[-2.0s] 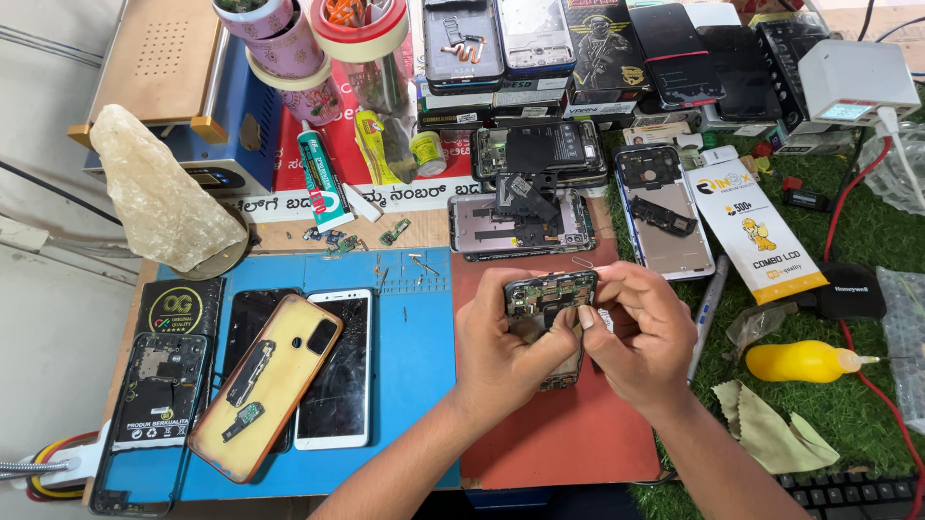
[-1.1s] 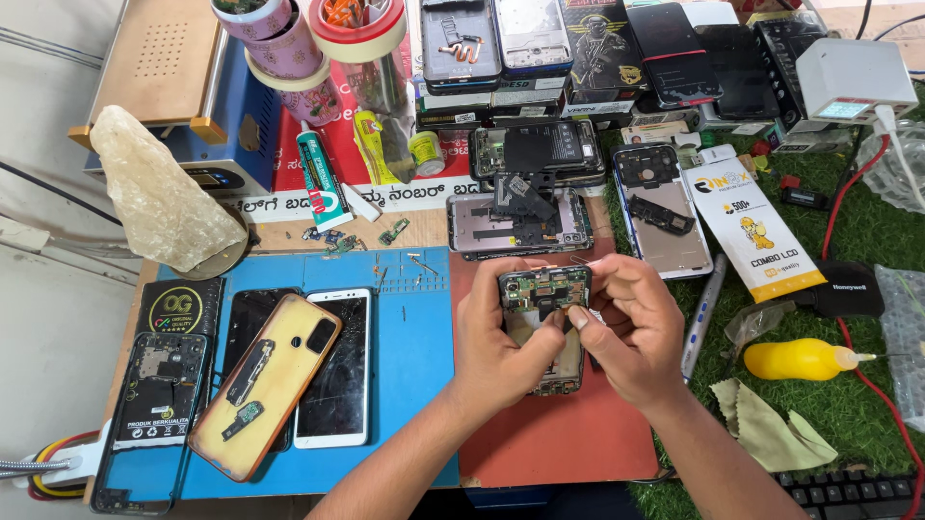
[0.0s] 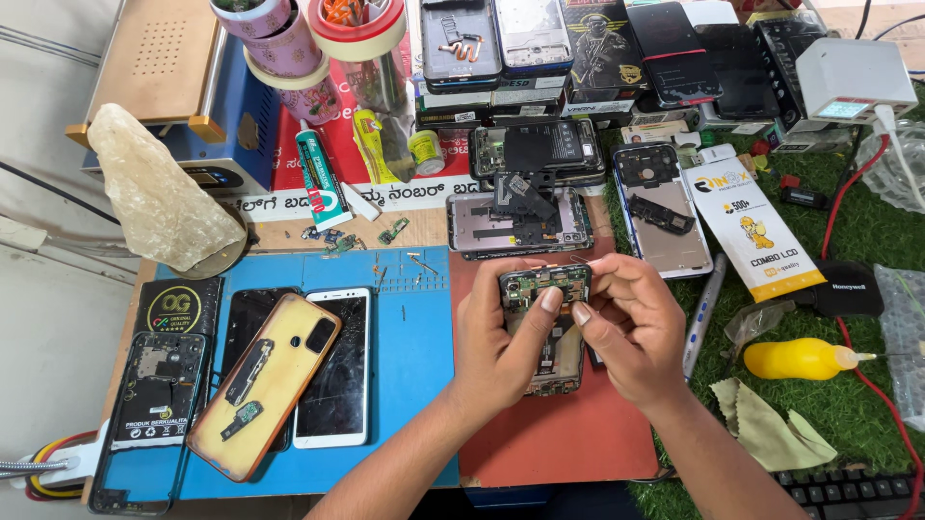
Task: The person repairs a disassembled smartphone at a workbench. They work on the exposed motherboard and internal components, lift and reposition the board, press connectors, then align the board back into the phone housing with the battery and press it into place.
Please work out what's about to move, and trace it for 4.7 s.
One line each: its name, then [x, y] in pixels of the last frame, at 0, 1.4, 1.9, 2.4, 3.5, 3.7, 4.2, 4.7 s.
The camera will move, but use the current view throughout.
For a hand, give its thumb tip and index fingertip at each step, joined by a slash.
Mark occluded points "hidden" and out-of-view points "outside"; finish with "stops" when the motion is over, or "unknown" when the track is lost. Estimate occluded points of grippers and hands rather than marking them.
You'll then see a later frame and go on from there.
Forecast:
opened smartphone with exposed motherboard: [548, 326] [541, 310] [537, 302] [543, 315] [545, 321] [542, 319] [537, 314] [535, 313]
left hand: [553, 294]/[537, 270] [533, 247]/[527, 237] [520, 241]/[513, 232] [529, 253]/[524, 246] [535, 262]/[530, 252] [528, 260]/[524, 253] [520, 254]/[513, 249] [519, 249]/[515, 243]
right hand: [582, 308]/[593, 267] [615, 243]/[610, 238] [543, 356]/[568, 237] [546, 319]/[565, 232] [561, 297]/[559, 258] [554, 311]/[554, 256] [565, 280]/[569, 247] [563, 270]/[566, 263]

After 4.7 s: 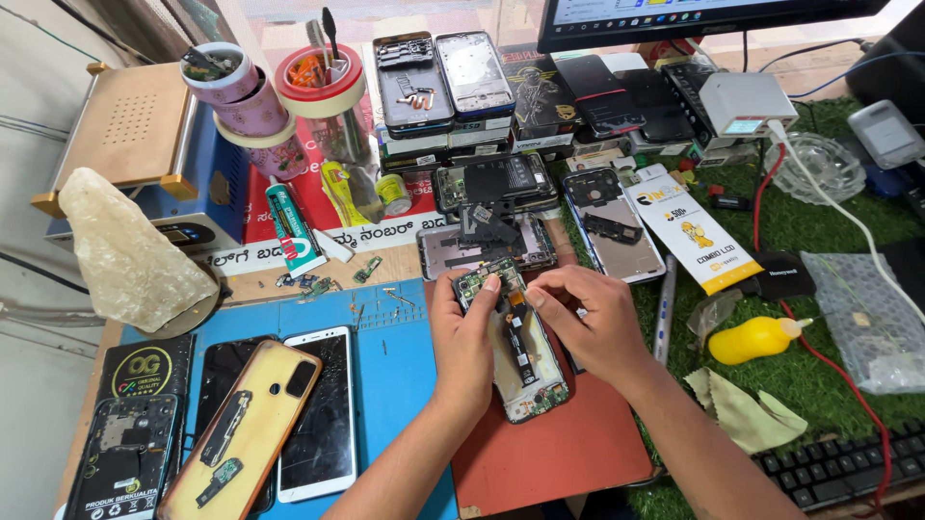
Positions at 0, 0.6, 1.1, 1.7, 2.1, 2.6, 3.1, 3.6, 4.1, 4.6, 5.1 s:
phone battery with white label: [577, 339] [578, 329] [568, 325] [580, 328] [564, 290] [511, 339] [510, 339] [506, 340] [498, 344] [494, 347] [491, 348]
left hand: [490, 280]/[486, 276] [492, 277]/[489, 274] [483, 273]/[485, 270] [458, 275]/[480, 269] [448, 274]/[473, 264] [454, 281]/[472, 268] stops
right hand: [534, 294]/[536, 288] [572, 323]/[596, 299] [566, 336]/[591, 290] [579, 310]/[597, 275] [594, 275]/[602, 243] [537, 328]/[539, 298] [530, 326]/[534, 302] [527, 327]/[535, 304] [501, 314]/[485, 295] stops

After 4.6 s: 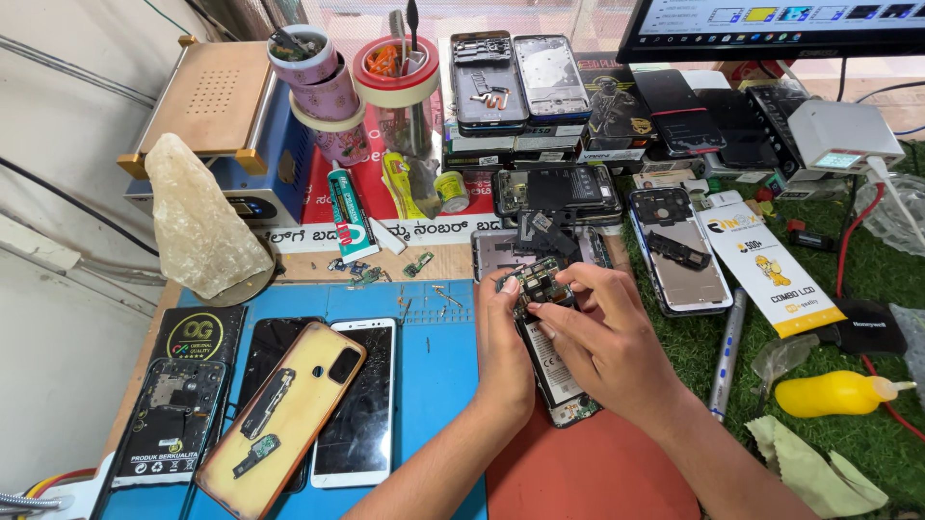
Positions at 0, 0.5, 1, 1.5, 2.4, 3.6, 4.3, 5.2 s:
opened smartphone with exposed motherboard: [552, 344] [553, 343] [552, 344] [553, 343] [570, 347] [570, 355] [574, 326] [599, 338]
phone battery with white label: [554, 361] [555, 361] [555, 365] [556, 363] [583, 356] [583, 361] [579, 345] [605, 370]
left hand: [506, 288]/[526, 277] [505, 285]/[529, 278] [499, 286]/[527, 278] [503, 286]/[528, 279] [513, 291]/[554, 246] [516, 287]/[550, 249] [535, 291]/[558, 257] [596, 342]/[576, 253]
right hand: [550, 328]/[536, 307] [552, 327]/[537, 308] [539, 345]/[530, 310] [545, 349]/[535, 311] [566, 375]/[564, 314] [572, 379]/[564, 320] [564, 340]/[586, 291] [610, 320]/[624, 260]

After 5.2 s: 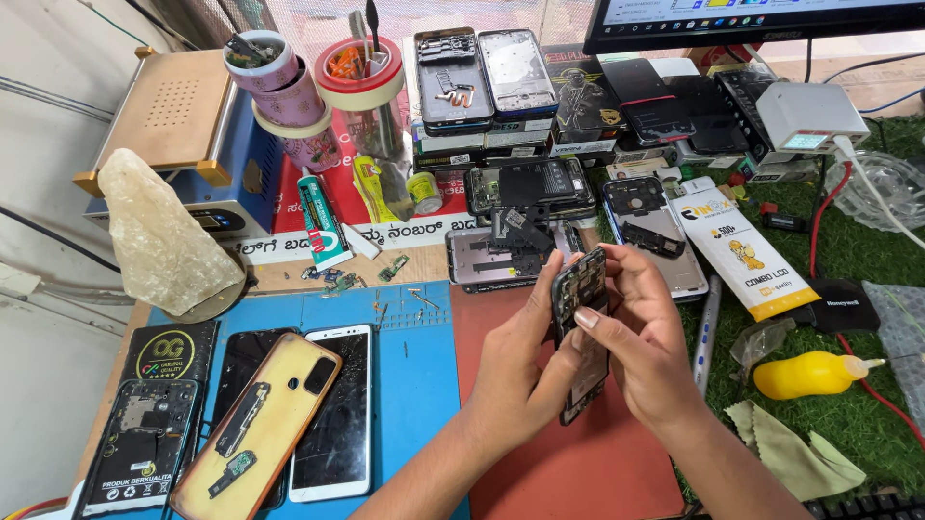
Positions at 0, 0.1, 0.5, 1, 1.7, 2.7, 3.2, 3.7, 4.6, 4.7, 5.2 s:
opened smartphone with exposed motherboard: [580, 332] [581, 333] [584, 335] [588, 336] [581, 330] [578, 333] [568, 324] [558, 321] [521, 313] stops
phone battery with white label: [587, 364] [588, 366] [590, 369] [593, 371] [580, 356] [576, 361] [570, 348] [562, 344] [528, 328] stops
left hand: [576, 336]/[551, 248] [578, 338]/[555, 249] [581, 344]/[559, 252] [586, 348]/[563, 255] [554, 334]/[537, 249] [551, 317]/[545, 253] [544, 305]/[535, 257] [532, 298]/[520, 260] [485, 280]/[465, 243] stops
right hand: [590, 313]/[602, 252] [592, 315]/[599, 253] [596, 318]/[603, 255] [600, 322]/[607, 255] [579, 319]/[609, 259] [592, 320]/[617, 271] [577, 308]/[592, 251] [563, 322]/[580, 257] [549, 332]/[534, 282] stops

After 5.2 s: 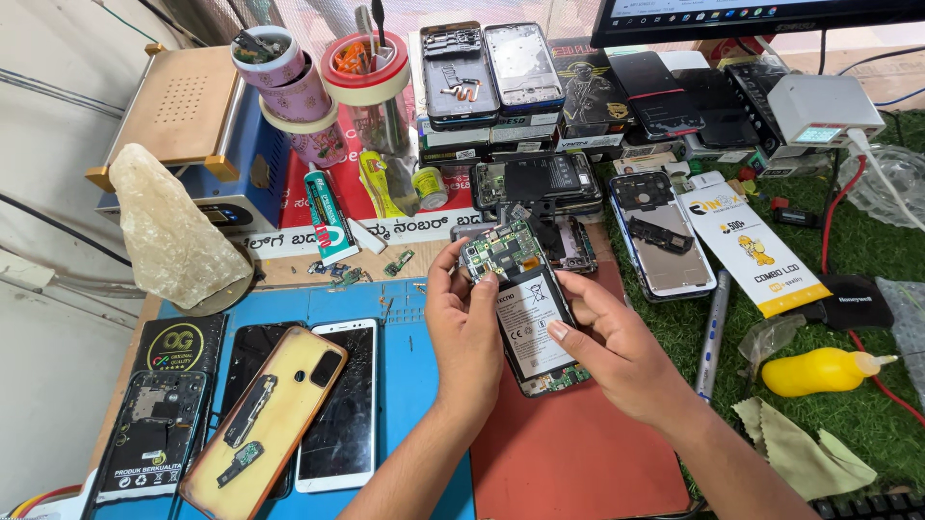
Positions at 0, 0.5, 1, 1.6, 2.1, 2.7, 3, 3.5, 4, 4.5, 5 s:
opened smartphone with exposed motherboard: [526, 308] [524, 310] [527, 309] [527, 304] [526, 307] [536, 325] [559, 336] [560, 342] stops
phone battery with white label: [533, 324] [531, 326] [534, 325] [535, 320] [535, 324] [544, 348] [560, 364] [561, 369] stops
left hand: [489, 278]/[470, 239] [488, 277]/[469, 240] [491, 277]/[472, 240] [479, 274]/[472, 236] [476, 265]/[474, 245] [505, 271]/[504, 254] [538, 286]/[535, 265] [560, 300]/[559, 279] [569, 315]/[572, 297] [581, 325]/[580, 306] [569, 316]/[574, 297]
right hand: [555, 328]/[547, 278] [554, 330]/[543, 279] [556, 329]/[546, 279] [560, 326]/[555, 277] [559, 330]/[551, 283] [563, 325]/[557, 284] [598, 300]/[591, 279] [600, 307]/[595, 283] [605, 314]/[617, 276] [602, 319]/[590, 296] [599, 321]/[614, 271]

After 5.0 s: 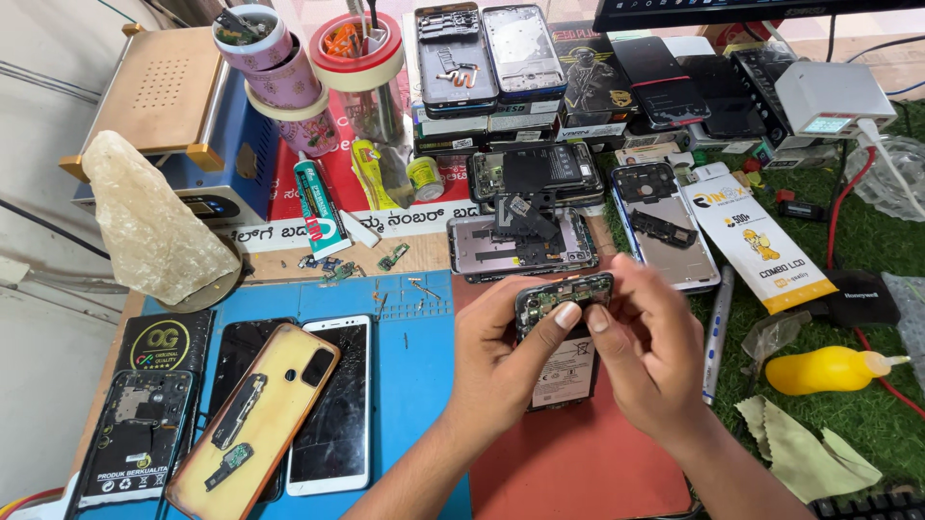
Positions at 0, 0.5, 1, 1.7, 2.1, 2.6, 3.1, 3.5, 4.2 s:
opened smartphone with exposed motherboard: [562, 341] [531, 323] [540, 308] [551, 336] [534, 355] [534, 379] [556, 395] stops
phone battery with white label: [564, 370] [543, 348] [555, 331] hidden hidden [553, 400] [571, 420] [579, 422] [583, 421]
left hand: [569, 312]/[574, 292] [522, 280]/[529, 269] [485, 267]/[507, 269] [514, 270]/[504, 260] [467, 264]/[484, 275] [477, 269]/[498, 288] [516, 283]/[525, 303] [524, 284]/[527, 302] [528, 284]/[528, 301]
right hand: [599, 317]/[615, 266] [549, 331]/[584, 258] [533, 370]/[537, 266] [550, 356]/[516, 296] [552, 398]/[511, 315] [556, 354]/[528, 340] [559, 364]/[545, 354] [563, 363]/[551, 352] [565, 363]/[574, 363]

